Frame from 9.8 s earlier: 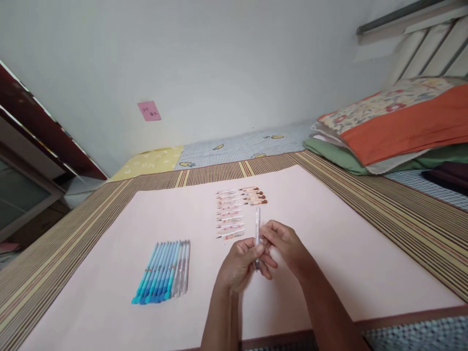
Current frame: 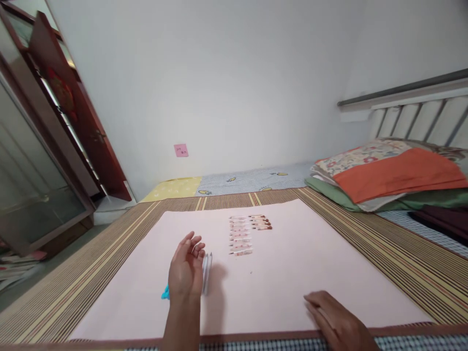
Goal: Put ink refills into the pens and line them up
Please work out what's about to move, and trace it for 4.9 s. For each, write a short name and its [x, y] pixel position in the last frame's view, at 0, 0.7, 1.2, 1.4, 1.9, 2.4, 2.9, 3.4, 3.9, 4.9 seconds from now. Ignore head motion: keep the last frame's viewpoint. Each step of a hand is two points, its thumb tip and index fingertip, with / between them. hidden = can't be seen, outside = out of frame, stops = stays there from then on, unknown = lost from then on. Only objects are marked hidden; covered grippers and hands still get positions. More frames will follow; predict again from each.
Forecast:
pale pink pen barrel: [244, 254] [244, 254] [244, 254] [244, 254] [244, 254] [244, 254] [244, 254] [253, 254] [255, 258] [251, 251]
white ink refill: hidden hidden [261, 232] [263, 236] [266, 263] [263, 269] [259, 264] [261, 267] [267, 263] [269, 238]
peach pen top with brown figure: [265, 228] [260, 228] [264, 234] [266, 237] [264, 264] [262, 269] stops
left hand: [194, 241]/[194, 236] [197, 242]/[197, 241] [196, 242]/[197, 241] [197, 242]/[198, 241] [217, 239]/[219, 241] [244, 267]/[249, 261] [232, 253]/[234, 254] [242, 261]/[249, 257] [246, 263]/[250, 261] [253, 254]/[255, 255]

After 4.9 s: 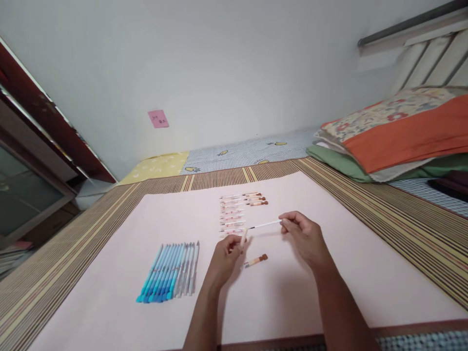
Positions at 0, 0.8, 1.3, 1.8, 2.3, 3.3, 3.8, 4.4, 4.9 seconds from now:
pale pink pen barrel: [244, 241] [247, 249] [249, 254] [248, 258] [235, 256] [237, 260] [219, 246] stops
white ink refill: [265, 224] [266, 231] [266, 235] [256, 241] [240, 245] [245, 257] [218, 234] stops
peach pen top with brown figure: [257, 260] [257, 260] [257, 260] [257, 260] [257, 260] [257, 248] [245, 243] stops
left hand: [245, 246]/[248, 245] [248, 252]/[251, 254] [258, 259]/[256, 261] [253, 260]/[256, 258] [242, 248]/[247, 250] [238, 267]/[240, 269] [236, 247]/[233, 249] [233, 244]/[231, 244] [235, 248]/[231, 249]
right hand: [283, 219]/[280, 220] [280, 220]/[275, 222] [279, 217]/[276, 220] [265, 225]/[260, 225] [243, 235]/[240, 235] [258, 248]/[261, 253] [250, 240]/[250, 241] [245, 240]/[246, 242] [246, 239]/[246, 242]

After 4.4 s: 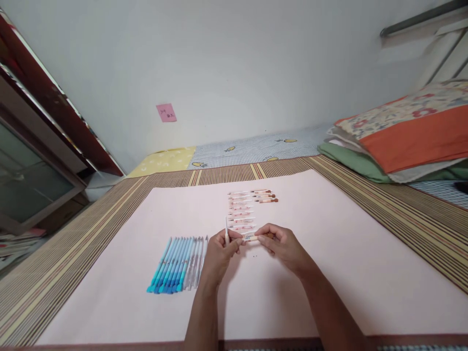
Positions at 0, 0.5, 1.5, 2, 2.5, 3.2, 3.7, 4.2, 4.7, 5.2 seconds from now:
pale pink pen barrel: [227, 239] [229, 240] [240, 243] [247, 245] [251, 248] stops
white ink refill: [226, 225] [227, 226] [241, 228] [251, 233] [257, 237] hidden hidden hidden hidden hidden
peach pen top with brown figure: [253, 238] [254, 239] [271, 221] [273, 221] [269, 220] [258, 227] stops
left hand: [244, 239]/[242, 240] [247, 243]/[242, 245] [241, 233]/[255, 239] [252, 239]/[262, 250] [255, 243]/[263, 257] [255, 240]/[257, 253] [256, 240]/[256, 252] [257, 238]/[257, 249] [253, 239]/[254, 244] [259, 241]/[253, 247]
right hand: [257, 236]/[256, 238] [258, 235]/[257, 238] [276, 222]/[275, 220] [274, 218]/[275, 217] [268, 219]/[264, 219] [255, 229]/[251, 234] [254, 231]/[252, 237] [252, 231]/[259, 241] [253, 238]/[254, 240] [252, 233]/[261, 243]

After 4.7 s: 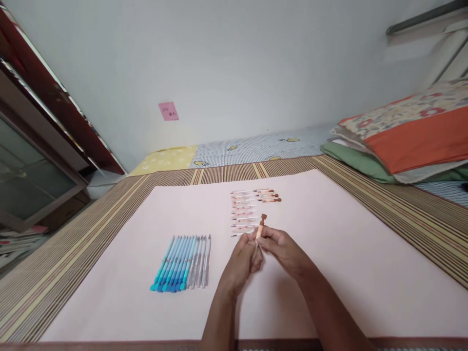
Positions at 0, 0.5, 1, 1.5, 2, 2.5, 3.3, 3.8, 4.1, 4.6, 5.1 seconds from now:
pale pink pen barrel: [256, 247] [257, 247] [257, 246] [256, 244] [231, 235] [228, 240] [237, 237] [239, 238] [239, 239] [236, 236] [235, 237]
white ink refill: hidden hidden [264, 229] [247, 225] [231, 222] [226, 223] [238, 224] [240, 226] [242, 228] [235, 225] [233, 226]
peach pen top with brown figure: [261, 226] [263, 226] [276, 200] [276, 200] [277, 197] [293, 202] [298, 236] [275, 231] [257, 243] [258, 231] [260, 229]
left hand: [257, 239]/[258, 244] [263, 241]/[257, 246] [264, 240]/[259, 245] [262, 237]/[260, 245] [234, 223]/[237, 230] [229, 223]/[233, 228] [242, 225]/[247, 232] [248, 228]/[250, 235] [252, 232]/[249, 241] [250, 232]/[245, 237] [249, 231]/[246, 233]
right hand: [258, 237]/[258, 239] [256, 232]/[265, 242] [255, 235]/[264, 242] [258, 229]/[259, 238] [280, 202]/[278, 199] [289, 209]/[293, 214] [297, 235]/[297, 240] [269, 230]/[269, 235] [256, 235]/[253, 240] [260, 231]/[258, 230] [256, 228]/[255, 230]

